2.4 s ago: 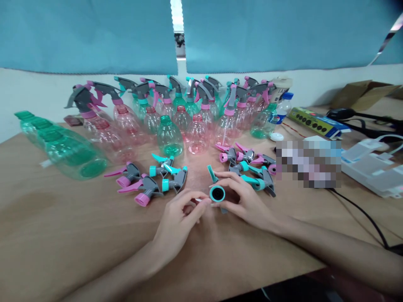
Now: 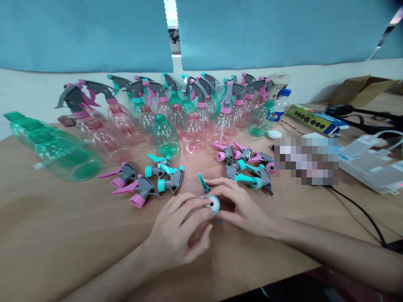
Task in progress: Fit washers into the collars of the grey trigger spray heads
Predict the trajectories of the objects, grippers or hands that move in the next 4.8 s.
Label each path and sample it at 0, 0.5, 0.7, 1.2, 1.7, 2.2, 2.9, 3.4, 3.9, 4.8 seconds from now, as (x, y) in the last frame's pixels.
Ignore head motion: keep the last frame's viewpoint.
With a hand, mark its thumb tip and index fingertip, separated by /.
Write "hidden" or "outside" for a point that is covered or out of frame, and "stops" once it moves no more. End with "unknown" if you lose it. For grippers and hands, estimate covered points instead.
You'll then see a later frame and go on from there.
grey and teal trigger spray head: (210, 200) (210, 199) (211, 199) (211, 200) (210, 204) (209, 204) (209, 205) (209, 206) (209, 202) (163, 181)
left hand: (204, 224)/(217, 213) (206, 217)/(215, 212) (208, 218)/(216, 212) (207, 219)/(217, 212) (210, 220)/(215, 213) (205, 220)/(211, 214) (210, 219)/(213, 210) (209, 220)/(212, 210) (201, 213)/(205, 210) (213, 231)/(207, 238)
right hand: (211, 212)/(206, 201) (210, 211)/(207, 201) (211, 210)/(207, 202) (210, 210)/(207, 202) (212, 211)/(207, 204) (210, 214)/(207, 206) (210, 213)/(207, 206) (212, 213)/(207, 207) (210, 213)/(207, 204) (145, 203)/(146, 172)

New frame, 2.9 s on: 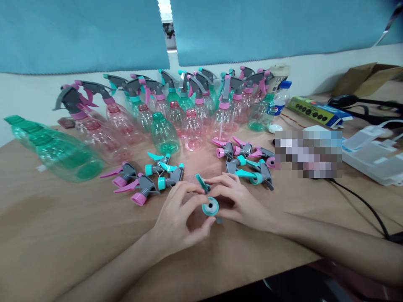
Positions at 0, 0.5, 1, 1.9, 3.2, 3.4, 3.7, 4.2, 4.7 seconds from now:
grey and teal trigger spray head: (209, 201) (209, 202) (203, 204) (151, 186) (176, 198) (169, 193) (157, 202) stops
grey and teal trigger spray head: (234, 167) (234, 167) (234, 167) hidden (237, 169) (237, 168) (235, 168) (221, 174) (202, 185)
left hand: (210, 216)/(213, 206) (209, 216)/(211, 206) (200, 210)/(204, 206) (213, 227)/(207, 234) (168, 220)/(180, 217) (162, 213)/(171, 210) (190, 211)/(199, 208) (203, 191)/(205, 188) (203, 189)/(196, 175)
right hand: (210, 209)/(207, 203) (212, 209)/(207, 203) (209, 209)/(207, 200) (145, 201)/(145, 171) (244, 179)/(239, 175) (243, 177)/(239, 173) (241, 181)/(244, 169) (238, 175)/(234, 177) (225, 186)/(216, 181)

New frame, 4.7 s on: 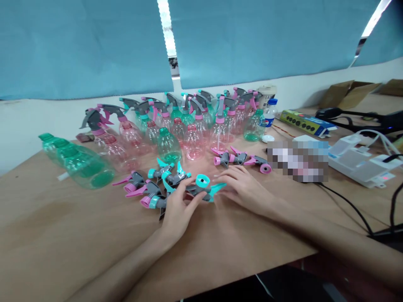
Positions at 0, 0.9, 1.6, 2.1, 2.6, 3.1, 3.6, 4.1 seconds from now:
grey and teal trigger spray head: (203, 189) (198, 196) (204, 190) (205, 198) (217, 201) (212, 200) stops
left hand: (203, 192)/(197, 180) (202, 197)/(196, 193) (196, 193)/(197, 185) (198, 197)/(201, 181) (213, 215)/(207, 192) (210, 207)/(201, 196) (207, 206)/(210, 196) (200, 201)/(210, 197)
right hand: (222, 189)/(214, 185) (199, 208)/(200, 189) (204, 205)/(203, 188) (208, 202)/(205, 185) (213, 199)/(213, 190) (208, 207)/(199, 190) (208, 206)/(207, 193) (208, 207)/(206, 193)

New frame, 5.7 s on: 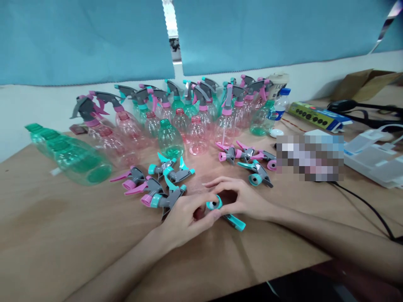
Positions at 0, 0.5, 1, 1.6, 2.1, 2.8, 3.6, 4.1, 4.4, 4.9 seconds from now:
left hand: (217, 211)/(218, 207) (216, 210)/(218, 206) (217, 214)/(217, 212) (206, 209)/(213, 212) (206, 201)/(207, 205) (209, 204)/(214, 205) (215, 216)/(219, 206) (218, 217)/(220, 204) (215, 213)/(220, 204) (211, 207)/(215, 200)
right hand: (214, 217)/(208, 201) (212, 212)/(208, 198) (213, 217)/(211, 203) (211, 225)/(212, 208) (213, 211)/(213, 196) (213, 210)/(211, 191) (215, 212)/(212, 195) stops

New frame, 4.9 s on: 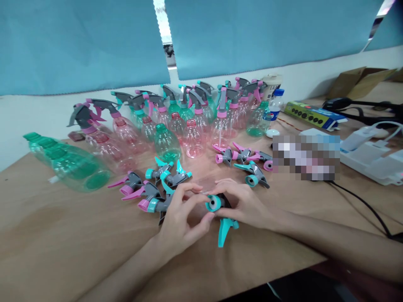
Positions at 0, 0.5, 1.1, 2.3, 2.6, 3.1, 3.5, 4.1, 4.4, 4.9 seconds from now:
grey and teal trigger spray head: (220, 208) (221, 213) (221, 211) (220, 209) (219, 210) (221, 186) (167, 172) (142, 189) stops
left hand: (207, 211)/(211, 203) (210, 220)/(214, 215) (213, 221)/(213, 211) (215, 222)/(216, 209) (213, 219)/(212, 211) (204, 208)/(201, 200) (214, 219)/(212, 222) (211, 217)/(211, 220) (204, 206)/(202, 213) (207, 200)/(203, 206)
right hand: (212, 214)/(209, 198) (211, 221)/(208, 204) (212, 219)/(208, 201) (211, 218)/(209, 199) (211, 216)/(208, 200) (213, 190)/(213, 174) (150, 166)/(164, 157) (224, 169)/(226, 163) (261, 165)/(258, 165) (250, 188)/(245, 176)

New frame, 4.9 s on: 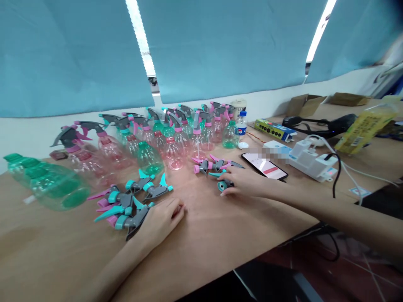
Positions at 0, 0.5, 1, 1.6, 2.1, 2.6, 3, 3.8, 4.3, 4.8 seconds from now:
grey and teal trigger spray head: (224, 183) (202, 178) (199, 185) (203, 186) (203, 184) (205, 184) stops
left hand: (183, 207)/(181, 214) (197, 191)/(195, 183) (198, 194)/(199, 187) (198, 195)/(200, 187) (197, 194)/(200, 186) (200, 197)/(204, 188) (197, 190)/(201, 188) (200, 195)/(205, 188) (201, 198)/(202, 188) (201, 197)/(201, 189)
right hand: (222, 195)/(219, 184) (199, 189)/(199, 181) (199, 193)/(195, 183) (200, 193)/(196, 185) (199, 192)/(197, 184) (199, 191)/(200, 184) stops

